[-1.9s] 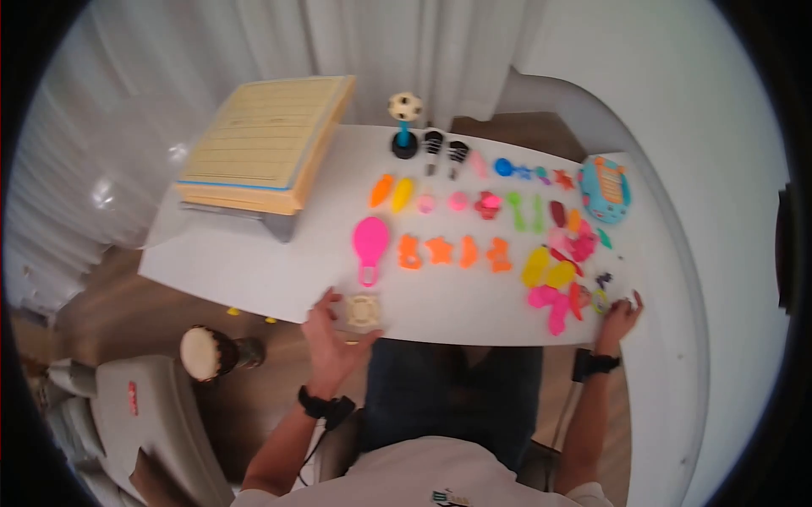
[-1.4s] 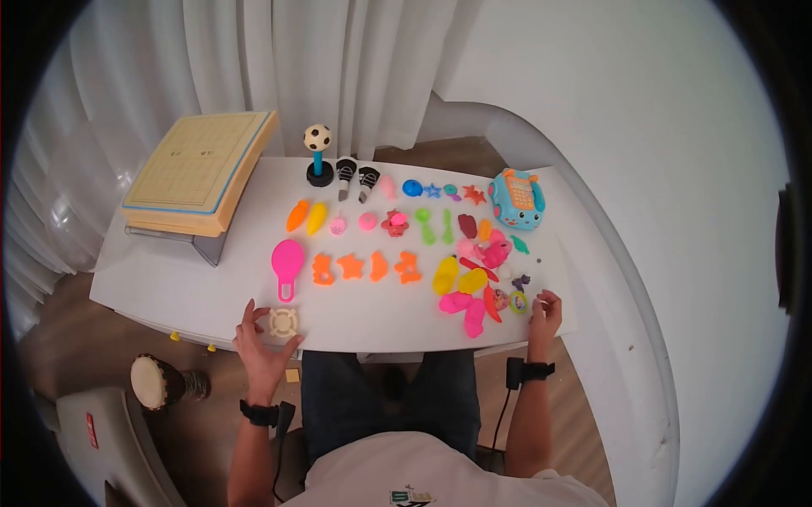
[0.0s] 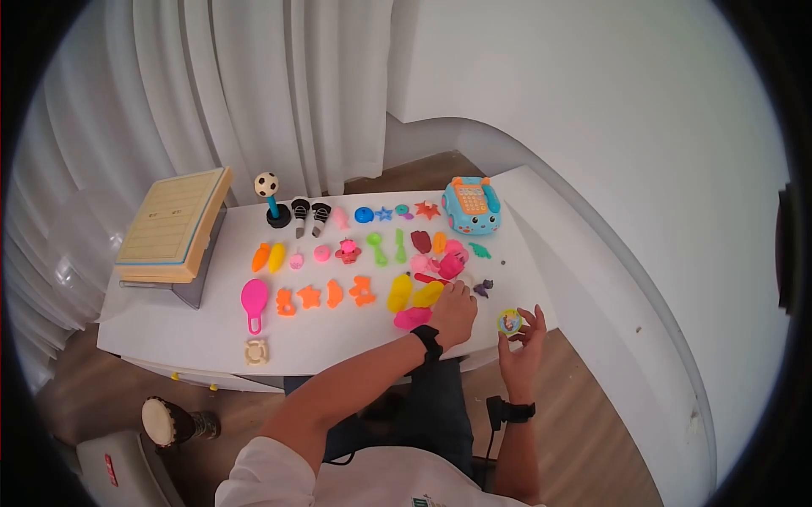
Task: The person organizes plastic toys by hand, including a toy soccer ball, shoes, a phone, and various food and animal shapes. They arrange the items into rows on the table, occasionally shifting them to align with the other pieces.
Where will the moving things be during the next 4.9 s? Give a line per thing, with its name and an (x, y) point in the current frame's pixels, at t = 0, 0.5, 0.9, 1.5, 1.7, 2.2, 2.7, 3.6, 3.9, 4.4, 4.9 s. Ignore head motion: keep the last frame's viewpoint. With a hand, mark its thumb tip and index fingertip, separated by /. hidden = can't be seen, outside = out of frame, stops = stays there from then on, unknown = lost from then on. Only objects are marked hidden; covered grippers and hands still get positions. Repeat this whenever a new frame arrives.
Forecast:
round green princess case: (511, 323) (514, 324) (351, 337) (339, 335) (339, 335) (339, 335) (320, 336) (307, 339) (305, 340) (302, 342) (299, 343)
pink heart-shaped case: hidden hidden (299, 352) (295, 343) (296, 342) (294, 340) (291, 340) (283, 337) (284, 338) (277, 343) (276, 347)
left hand: (468, 320)/(464, 304) (412, 329)/(413, 309) (293, 358)/(300, 341) (286, 366)/(294, 341) (288, 365)/(294, 342) (297, 354)/(283, 334) (297, 351)/(282, 330) (251, 371)/(218, 332) (260, 371)/(225, 333) stops
right hand: (501, 336)/(537, 305) (503, 335)/(526, 310) (360, 348)/(348, 326) (365, 339)/(350, 322) (369, 337)/(354, 320) (358, 341)/(351, 322) (321, 350)/(319, 316) (296, 356)/(291, 312) (285, 355)/(281, 312) (280, 360)/(275, 317) (290, 362)/(282, 318)

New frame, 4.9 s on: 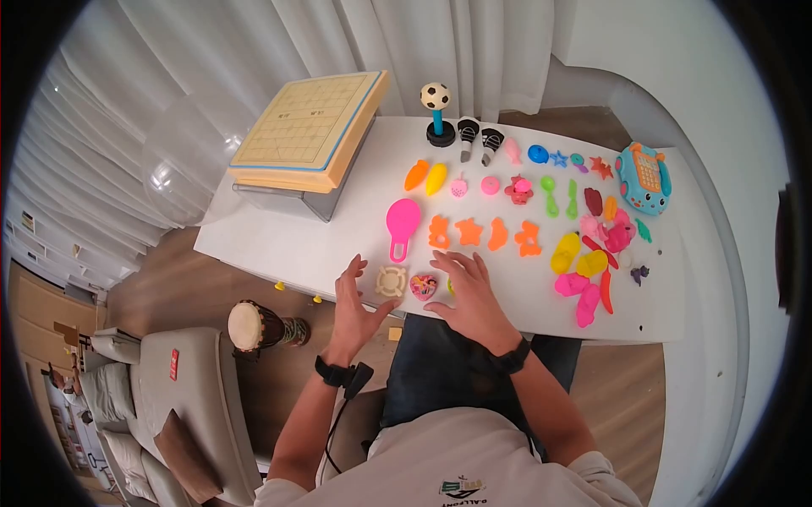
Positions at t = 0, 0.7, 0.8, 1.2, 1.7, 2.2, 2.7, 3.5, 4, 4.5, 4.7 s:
pink toy slipper: (571, 284) (571, 284) (571, 284) (571, 284) (571, 284) (537, 291) (490, 290) stops
pink toy slipper: (587, 305) (587, 305) (587, 305) (587, 305) (587, 305) (568, 312) (541, 301) (520, 296) stops
yellow toy slipper: (591, 264) (591, 264) (591, 264) (591, 264) (591, 264) (591, 264) (591, 264) (591, 264) (595, 261) (553, 300) (549, 298)
left hand: (392, 302)/(360, 257) (423, 302)/(412, 253) (422, 301)/(412, 252) (425, 303)/(419, 254) (553, 290)/(534, 268) (527, 293)/(524, 277) (494, 275)/(506, 272) (497, 346)/(496, 306) (508, 352)/(514, 320) (516, 358)/(526, 328) (512, 354)/(522, 322)
right hand: (433, 304)/(439, 254) (455, 302)/(468, 257) (453, 303)/(465, 259) (459, 304)/(470, 262) (604, 306)/(612, 291) (563, 334)/(569, 318) (563, 329)/(554, 308) (535, 337)/(520, 313) (582, 299)/(580, 271) (567, 319)/(565, 295) (568, 321)/(565, 298)

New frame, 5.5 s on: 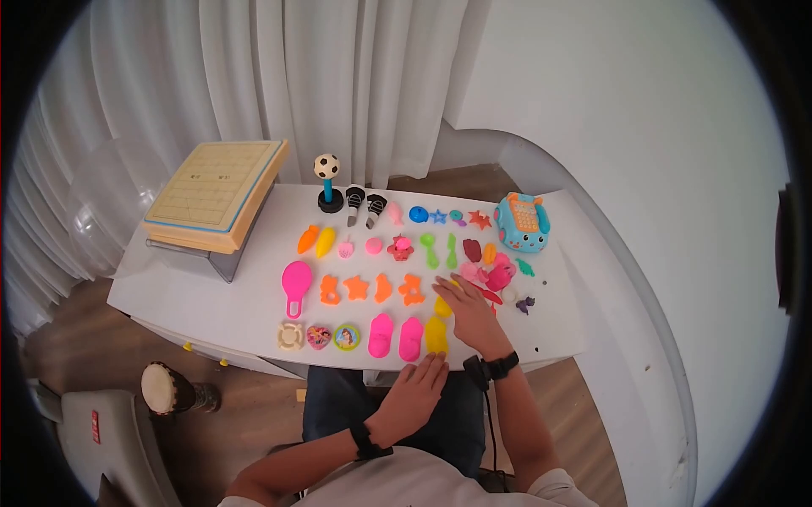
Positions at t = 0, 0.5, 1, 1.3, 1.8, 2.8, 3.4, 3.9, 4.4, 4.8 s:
yellow toy slipper: (445, 299) (462, 314) (466, 327) (465, 333) stops
red toy knife: (490, 295) (490, 295) (490, 295) (490, 295) (490, 295) (475, 288) (475, 292) (535, 333) (523, 335) (517, 329)
left hand: (436, 395)/(444, 365) (436, 382)/(445, 353) (438, 384)/(444, 353) (436, 383)/(442, 354) (402, 393)/(411, 372) (322, 369)/(324, 347) (310, 372)/(309, 351) (317, 369)/(317, 348) (312, 373)/(310, 354) (311, 370)/(311, 352)
right hand: (455, 312)/(439, 291) (465, 338)/(453, 318) (465, 356)/(463, 341) (473, 356)/(474, 343) (487, 333)/(498, 317) (486, 297)/(485, 292) (488, 293)/(483, 287) (550, 329)/(541, 324) (525, 326)/(516, 321) (524, 347)/(522, 336)

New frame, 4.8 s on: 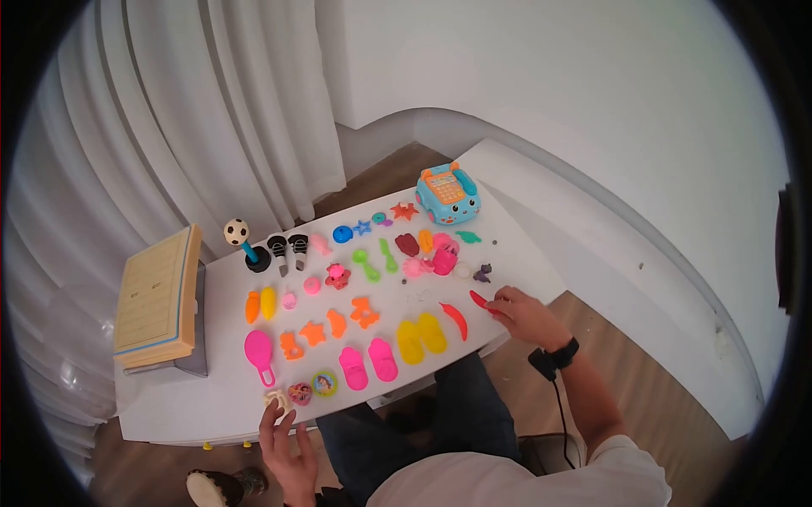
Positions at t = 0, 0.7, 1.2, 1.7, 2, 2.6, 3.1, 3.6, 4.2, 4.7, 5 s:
red toy knife: (483, 303) (483, 309) (483, 309) (483, 309) (476, 306) (390, 241) (401, 248) stops
small dark purple figure: (482, 273) (482, 273) (482, 273) (482, 273) (482, 273) (482, 273) (482, 273) (482, 273) (482, 273) (492, 282) (506, 287)
left hand: (301, 429)/(293, 415) (281, 436)/(271, 422) (270, 444)/(258, 430) (258, 453)/(246, 441) (270, 438)/(261, 424) (262, 457)/(250, 445) (257, 464)/(247, 453) (258, 465)/(248, 455) (301, 437)/(295, 425) (303, 443)/(296, 431) (305, 437)/(301, 425)
right hand: (497, 318)/(490, 308) (488, 304)/(482, 295) (399, 256)/(402, 252) (478, 292)/(487, 285) (484, 317)/(495, 309) (392, 249)/(399, 248) (402, 247)/(410, 249) (426, 224)/(427, 221) (495, 279)/(496, 256) (485, 290)/(489, 270) (499, 297)/(502, 277)

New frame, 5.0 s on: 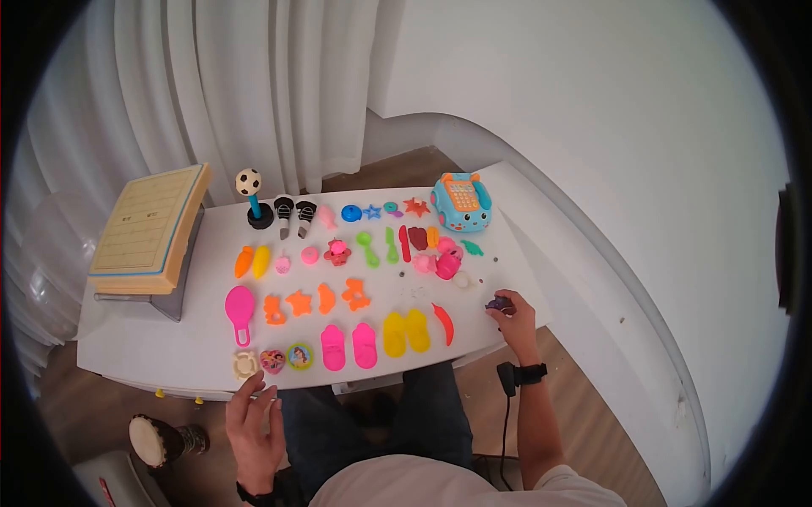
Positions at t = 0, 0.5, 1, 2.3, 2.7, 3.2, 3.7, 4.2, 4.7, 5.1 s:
small dark purple figure: (499, 304) (480, 311) (478, 312) stops
small white ring toy: (462, 279) (462, 279) (462, 279) (483, 293) (494, 315) stops
magenta pony-shaped toy: (448, 265) (448, 265) (448, 265) (448, 265) (448, 265) (449, 265) (475, 269) (484, 271) stops
small pink and purple toy phone: hidden hidden hidden hidden hidden hidden hidden (497, 273) (508, 278) (437, 257)
left hand: (273, 407)/(272, 393) (272, 406)/(270, 392) (271, 406)/(269, 393) (278, 412)/(276, 399) (289, 407)/(288, 393) (279, 414)/(276, 401) (276, 412)/(274, 401) (274, 413)/(274, 404) (275, 414)/(272, 403) (286, 406)/(283, 396)
right hand: (490, 312)/(497, 294) (478, 316)/(478, 299) (469, 322)/(480, 293) (484, 304)/(486, 299) (496, 318)/(500, 314) (463, 265)/(449, 252) (475, 276)/(482, 263) (488, 287)/(503, 266) (508, 287)/(515, 276) (442, 273)/(449, 262)

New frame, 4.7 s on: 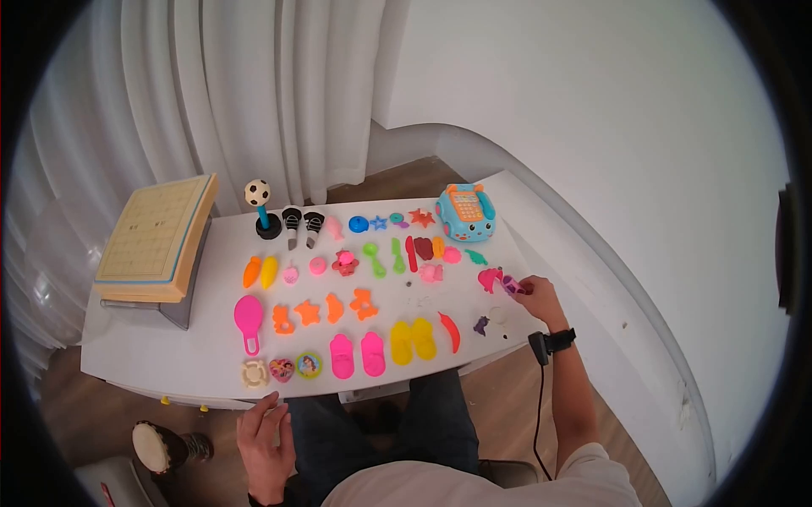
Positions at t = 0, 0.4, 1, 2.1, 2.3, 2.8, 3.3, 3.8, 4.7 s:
small pink and purple toy phone: (513, 286) (444, 266) (393, 292) stops
round pink toy dish: (452, 255) (452, 255) (452, 255) (452, 255) (452, 255) (452, 255) (452, 255) (451, 256) (449, 284)
right hand: (513, 294)/(519, 284) (449, 282)/(455, 271) (398, 298)/(410, 289) (430, 296)/(434, 293) (433, 294)/(435, 288) (425, 291)/(423, 278) (435, 304)/(444, 295) (447, 279)/(450, 273) (461, 292)/(462, 281)

